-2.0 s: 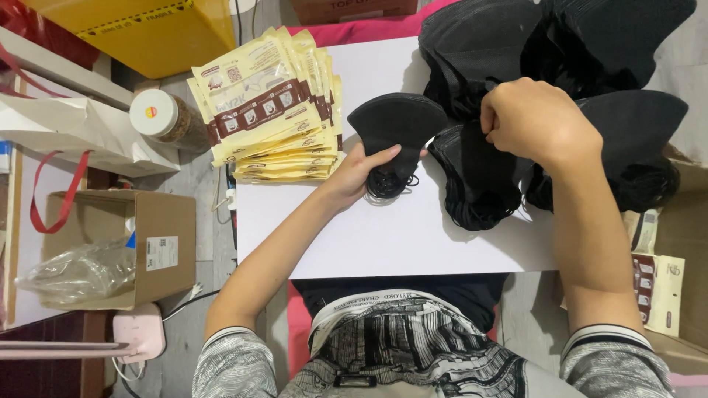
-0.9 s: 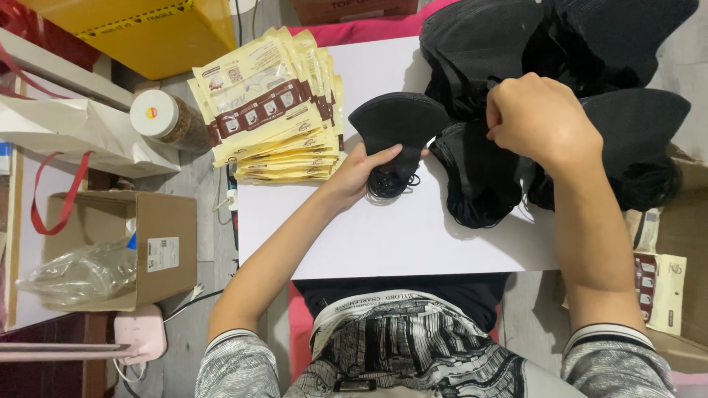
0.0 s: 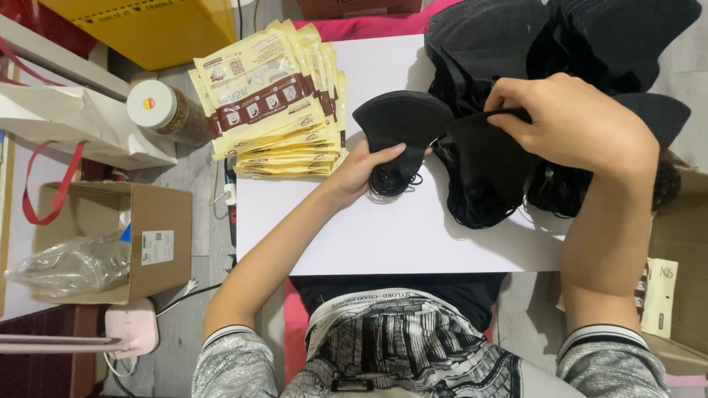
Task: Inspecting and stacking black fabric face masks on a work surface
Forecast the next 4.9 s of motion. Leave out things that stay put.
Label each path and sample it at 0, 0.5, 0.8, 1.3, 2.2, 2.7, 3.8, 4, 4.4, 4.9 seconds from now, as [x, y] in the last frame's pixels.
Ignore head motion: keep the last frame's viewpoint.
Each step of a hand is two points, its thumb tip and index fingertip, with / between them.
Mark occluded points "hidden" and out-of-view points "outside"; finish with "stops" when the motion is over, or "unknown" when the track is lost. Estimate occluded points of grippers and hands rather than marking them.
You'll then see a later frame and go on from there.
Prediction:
black fabric face mask: [486, 153] [486, 145] [479, 136] [453, 150] [424, 183] [414, 196] [395, 144] [395, 143] [395, 141] [392, 137]
left hand: [405, 147]/[420, 135] [406, 148]/[420, 136] [405, 148]/[420, 136] [402, 148]/[408, 133] [403, 151]/[408, 138] [404, 148]/[408, 139] [360, 158]/[372, 150] [353, 168]/[367, 159] [390, 152]/[407, 142] [389, 155]/[411, 143]
right hand: [496, 121]/[492, 113] [489, 112]/[484, 106] [485, 100]/[492, 100] [464, 131]/[463, 133] [439, 168]/[429, 156] [434, 174]/[417, 166] [423, 127]/[453, 123] [422, 125]/[451, 119] [423, 120]/[453, 118] [418, 117]/[450, 95]

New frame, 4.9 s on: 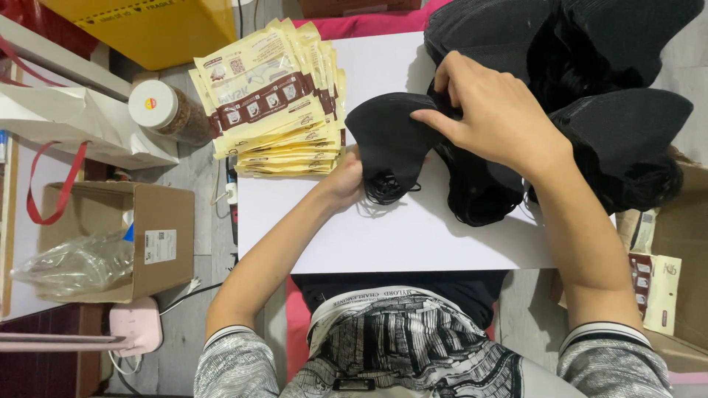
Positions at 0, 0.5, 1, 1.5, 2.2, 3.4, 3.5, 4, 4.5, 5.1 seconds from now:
stack of black face masks: [392, 135] [393, 134] [397, 134] [401, 137] [408, 143] [401, 128] stops
black fabric face mask: [392, 136] [393, 135] [397, 135] [401, 138] [408, 144] hidden hidden hidden hidden hidden
left hand: [389, 154]/[411, 142] [337, 126]/[419, 128] [398, 154]/[425, 140] [403, 155]/[427, 154] [409, 171]/[429, 165] [403, 148]/[424, 137] stops
right hand: [417, 116]/[449, 93] [420, 116]/[453, 114] [423, 114]/[454, 110] [428, 120]/[447, 105] [426, 134]/[438, 108] [463, 134]/[470, 117] [469, 136]/[469, 114] [481, 142]/[472, 118] [486, 142]/[476, 121] [482, 143]/[477, 129]

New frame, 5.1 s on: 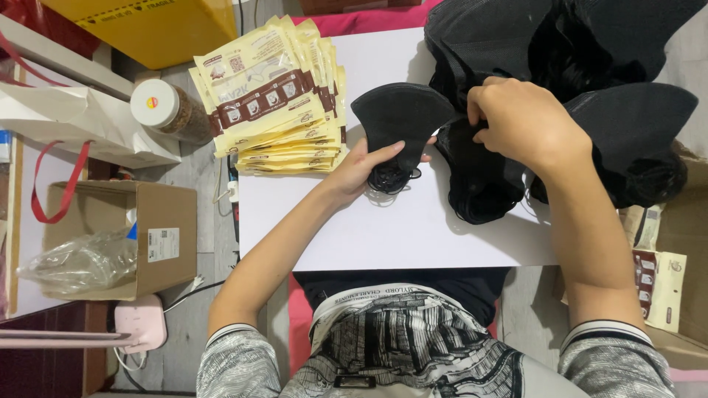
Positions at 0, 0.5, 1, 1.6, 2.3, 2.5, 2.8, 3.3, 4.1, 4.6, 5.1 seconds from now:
black fabric face mask: [481, 164] [481, 164] [481, 164] [481, 164] [481, 159] [483, 158] [483, 155] [490, 145] [489, 118] [492, 94] [489, 97]
right hand: [484, 139]/[479, 124] [487, 140]/[482, 128] [481, 152]/[487, 135] [483, 146]/[486, 137] [483, 137]/[487, 130] [487, 136]/[490, 130] [488, 134]/[485, 132] [476, 119]/[486, 120] [486, 70]/[483, 78] [495, 38]/[501, 47] [498, 32]/[523, 63]

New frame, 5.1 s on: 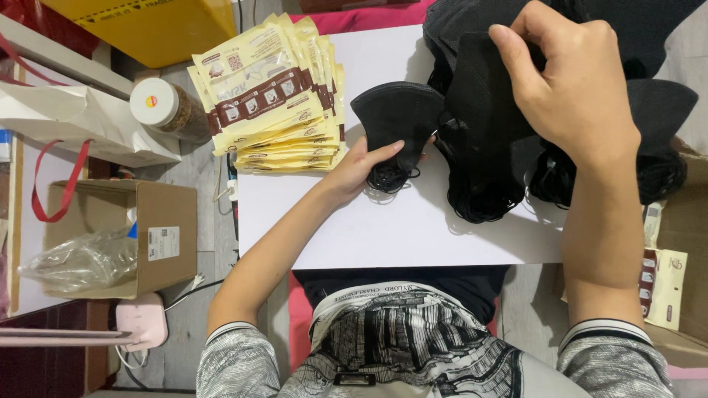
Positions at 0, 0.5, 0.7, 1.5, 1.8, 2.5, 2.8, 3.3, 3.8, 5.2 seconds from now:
stack of black face masks: [399, 123] [399, 123] [399, 123] [397, 124] [394, 124] [386, 119] [385, 117] [396, 117] [398, 118] [391, 113]
black fabric face mask: [489, 94] [485, 95] [483, 96] [474, 114] [467, 118] [452, 141] [449, 147] [427, 181] [422, 180] [402, 166]
left hand: [403, 145]/[420, 131] [402, 145]/[419, 132] [403, 145]/[420, 132] [401, 146]/[408, 136] [404, 146]/[422, 132] [402, 146]/[408, 137] stops
right hand: [498, 28]/[523, 60] [506, 30]/[518, 56] [519, 50]/[522, 59] [501, 74]/[487, 68] [482, 78]/[462, 72] [446, 111]/[452, 114] [453, 123]/[443, 116] [445, 167]/[418, 152] [436, 166]/[436, 156] [423, 149]/[436, 143]

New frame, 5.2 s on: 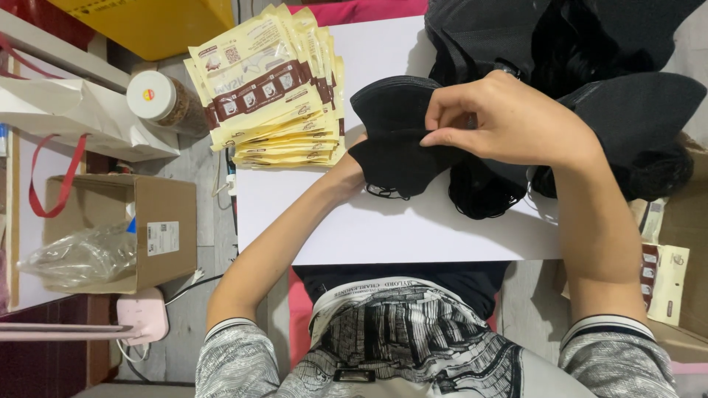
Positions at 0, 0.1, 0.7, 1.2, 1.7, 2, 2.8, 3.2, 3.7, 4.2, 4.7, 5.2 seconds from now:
stack of black face masks: [392, 106] [391, 104] [393, 113] [394, 119] stops
black fabric face mask: [403, 161] [400, 156] [397, 134] [397, 129] stops
left hand: [399, 147]/[407, 130] [396, 147]/[404, 130] [397, 154]/[404, 136] [404, 153]/[422, 142] [405, 156]/[423, 139] [397, 159]/[399, 157] [392, 151]/[421, 135] [354, 108]/[417, 111] [399, 143]/[423, 128] [401, 140]/[424, 133] [401, 140]/[423, 132] [402, 140]/[421, 128]
right hand: [424, 144]/[437, 137] [423, 140]/[437, 132] [423, 120]/[442, 113] [426, 113]/[443, 106] [424, 111]/[448, 102] [427, 107]/[450, 99] [419, 101]/[433, 74] [421, 106]/[427, 73] [425, 106]/[431, 76] stops

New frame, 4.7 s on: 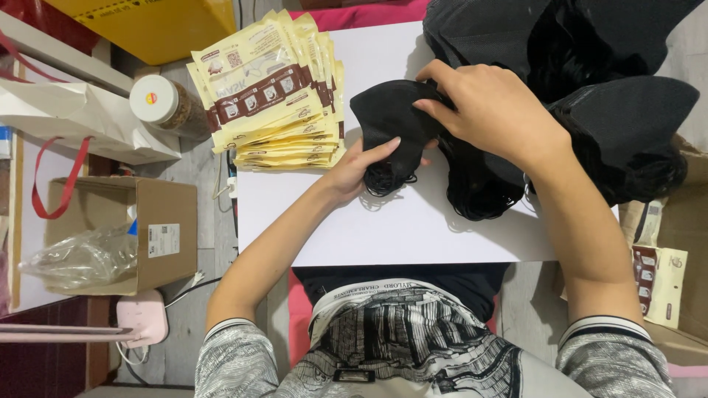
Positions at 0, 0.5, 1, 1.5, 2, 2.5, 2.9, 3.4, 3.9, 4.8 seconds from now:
right hand: [421, 106]/[429, 82] [421, 108]/[429, 81] [421, 106]/[428, 82] [431, 109]/[436, 79] [462, 105]/[460, 83] [476, 130]/[468, 107] [481, 131]/[474, 109] [493, 131]/[483, 111] [496, 136]/[487, 119] [503, 132]/[491, 127]

